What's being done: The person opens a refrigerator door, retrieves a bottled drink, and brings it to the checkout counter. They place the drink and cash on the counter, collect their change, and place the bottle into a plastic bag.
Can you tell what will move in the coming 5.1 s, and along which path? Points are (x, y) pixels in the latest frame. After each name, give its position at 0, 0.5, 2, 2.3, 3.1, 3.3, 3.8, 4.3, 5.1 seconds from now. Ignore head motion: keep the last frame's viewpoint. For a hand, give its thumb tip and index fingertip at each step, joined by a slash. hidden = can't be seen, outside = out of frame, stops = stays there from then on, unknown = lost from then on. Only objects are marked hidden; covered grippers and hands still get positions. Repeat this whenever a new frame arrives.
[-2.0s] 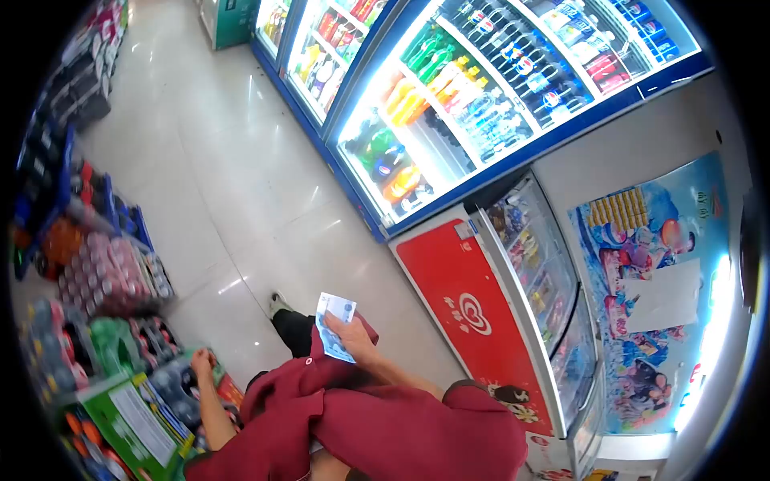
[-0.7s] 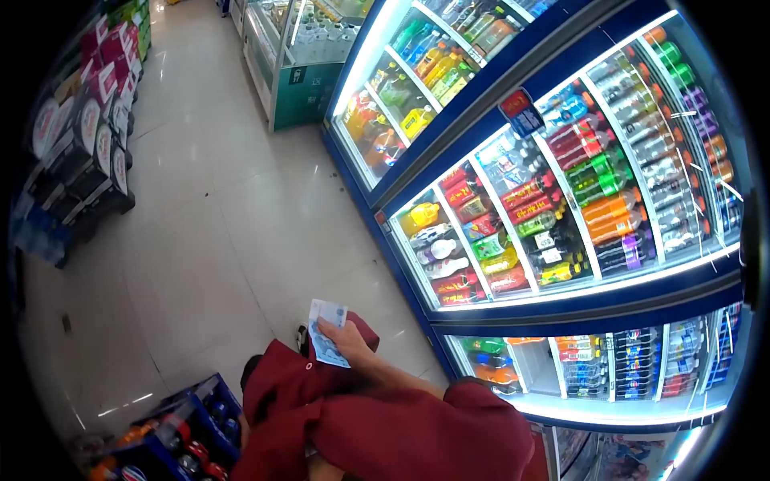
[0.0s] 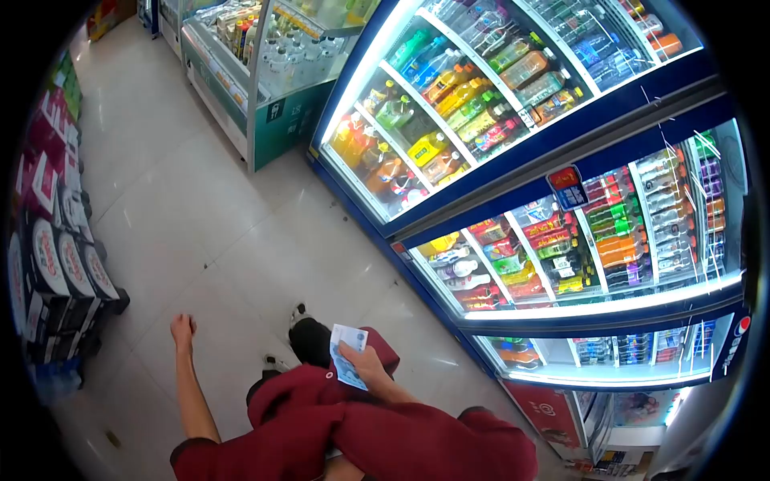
blue banknote: (349, 355) (372, 236) (439, 321) (438, 286) (391, 241) (400, 255) (412, 258) (401, 231) (388, 215)
blue-framed glass refrigerator door: (481, 99) (481, 99) (482, 80) (475, 49) (270, 30) (246, 37) (239, 76) (237, 69) (237, 69)
left hand: (190, 317)/(193, 323) (339, 124)/(336, 131) (474, 198)/(479, 194) (422, 218)/(436, 209) (263, 122)/(230, 110) (214, 110)/(193, 96) (206, 153)/(196, 151) (385, 91)/(385, 75) (381, 96)/(382, 89)
right hand: (342, 342)/(336, 349) (373, 226)/(363, 230) (437, 318)/(426, 318) (437, 283)/(426, 286) (392, 235)/(385, 241) (397, 249)/(391, 253) (408, 255)/(400, 260) (396, 226)/(390, 229) (385, 212)/(375, 214)

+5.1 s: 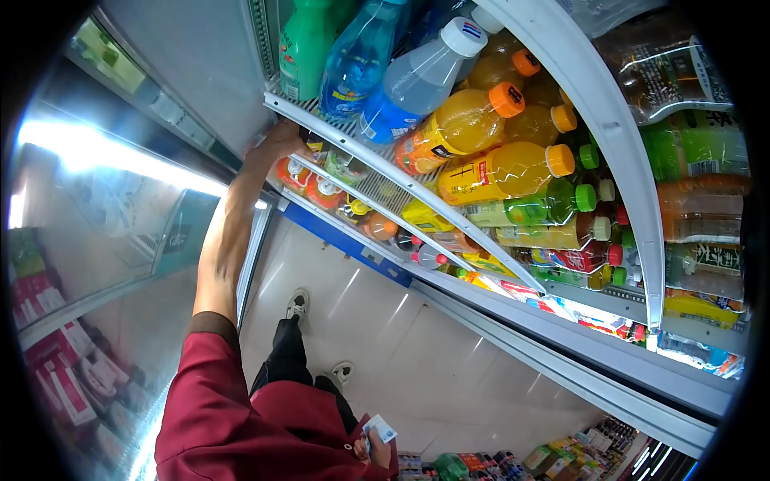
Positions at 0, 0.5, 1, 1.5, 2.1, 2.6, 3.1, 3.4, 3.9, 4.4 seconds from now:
blue banknote: (378, 430) (376, 429) (388, 431) (377, 413) outside outside outside outside outside (168, 479)
blue-framed glass refrigerator door: (102, 283) (102, 283) (102, 283) (102, 283) (102, 283) hidden hidden hidden outside outside
iced tea bottle with yellow cap: (308, 143) (305, 144) (299, 160) outside outside outside outside outside outside outside
left hand: (309, 156)/(307, 129) (313, 159)/(305, 116) (312, 176)/(290, 143) outside outside unknown
right hand: (373, 429)/(362, 435) (371, 427)/(359, 433) (383, 429)/(372, 435) (378, 426)/(373, 420) outside outside outside outside outside outside/(177, 480)

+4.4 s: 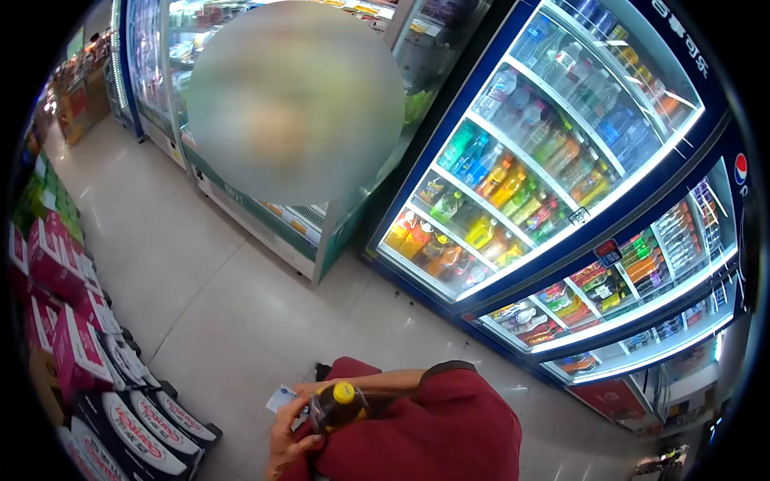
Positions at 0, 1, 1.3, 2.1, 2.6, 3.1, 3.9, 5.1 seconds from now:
blue banknote: (283, 399) (120, 239) (109, 198) (101, 125) (101, 103) (111, 108) (69, 116) (54, 125)
iced tea bottle with yellow cap: (336, 406) (128, 213) (119, 168) (90, 120) (71, 105) (60, 109) hidden hidden
left hand: (320, 438)/(302, 402) (122, 231)/(123, 210) (114, 179)/(114, 170) (88, 120)/(91, 122) (65, 108)/(69, 109) (52, 116)/(57, 112) unknown
right hand: (289, 398)/(292, 407) (128, 225)/(131, 236) (120, 183)/(120, 192) (99, 131)/(97, 137) (101, 105)/(99, 107) (109, 110)/(109, 111) (68, 116)/(69, 118) (54, 123)/(55, 124)

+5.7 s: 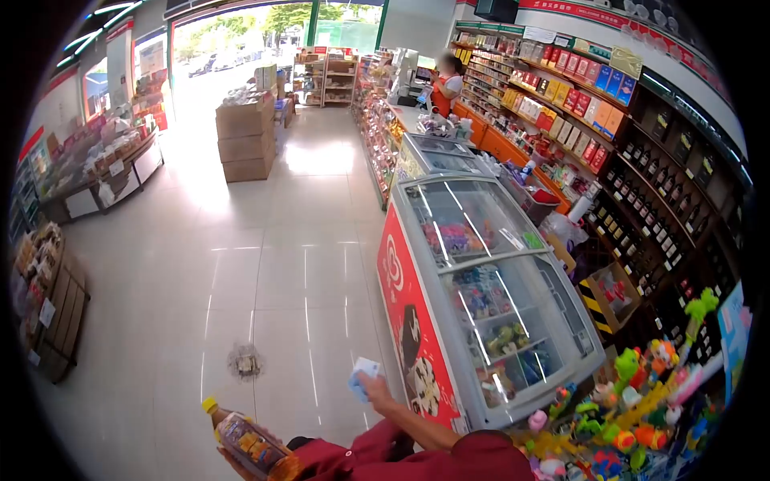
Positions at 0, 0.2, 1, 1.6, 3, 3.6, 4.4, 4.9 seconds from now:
blue banknote: (363, 376) (334, 328) (335, 163) (338, 135) (390, 96) (412, 101) (436, 108) (436, 106)
iced tea bottle with yellow cap: (253, 445) (230, 377) (253, 181) (291, 132) (394, 98) (422, 112) stops
left hand: (216, 445)/(244, 420) (199, 367)/(226, 354) (248, 169)/(253, 173) (284, 123)/(291, 126) (392, 95)/(395, 93) (418, 109)/(421, 106) (411, 110)/(413, 109) (411, 109)/(413, 108)
right hand: (358, 375)/(358, 383) (339, 337)/(339, 343) (338, 185)/(338, 189) (343, 160)/(343, 161) (392, 113)/(393, 115) (415, 117)/(416, 119) (440, 120)/(442, 124) (440, 121)/(441, 121)

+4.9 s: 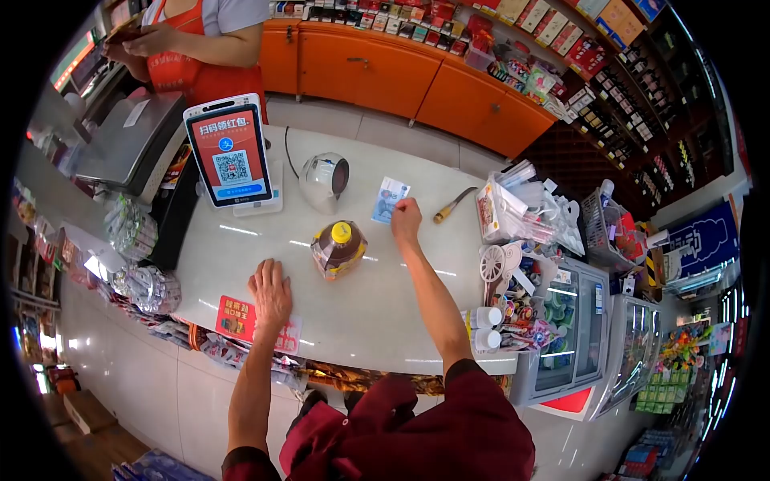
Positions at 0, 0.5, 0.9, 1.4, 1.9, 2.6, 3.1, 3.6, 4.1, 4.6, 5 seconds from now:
blue banknote: (390, 200) (388, 196) (393, 194) (371, 220) stops
right hand: (400, 208)/(402, 204) (390, 200)/(389, 190) (398, 206)/(402, 189) (380, 299)/(400, 280) unknown

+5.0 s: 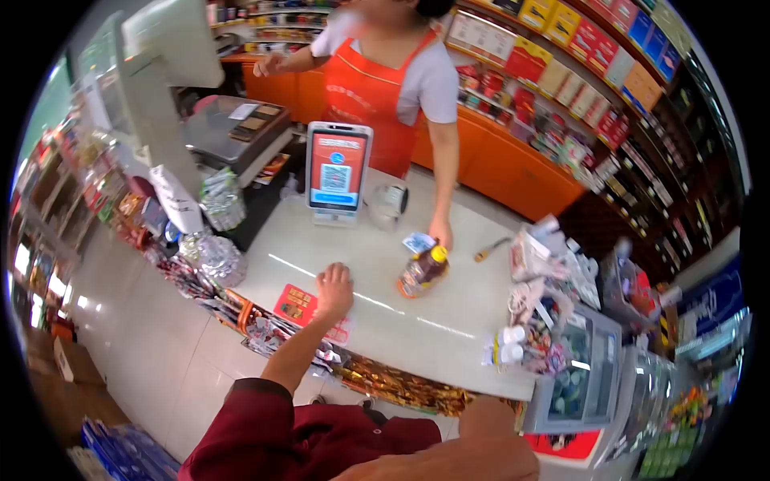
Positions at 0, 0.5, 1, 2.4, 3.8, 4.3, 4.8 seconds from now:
iced tea bottle with yellow cap: (422, 272) (422, 272) (422, 272) (422, 272) (428, 270) (401, 312) (426, 283)
left hand: (349, 281)/(344, 267) (350, 283)/(347, 269) (349, 284)/(346, 270) (351, 285)/(347, 269) (427, 296)/(406, 261) (395, 337)/(378, 300) (422, 307)/(410, 272)
right hand: outside outside (423, 380)/(404, 376) (439, 319)/(439, 326) (440, 323)/(441, 320) stops

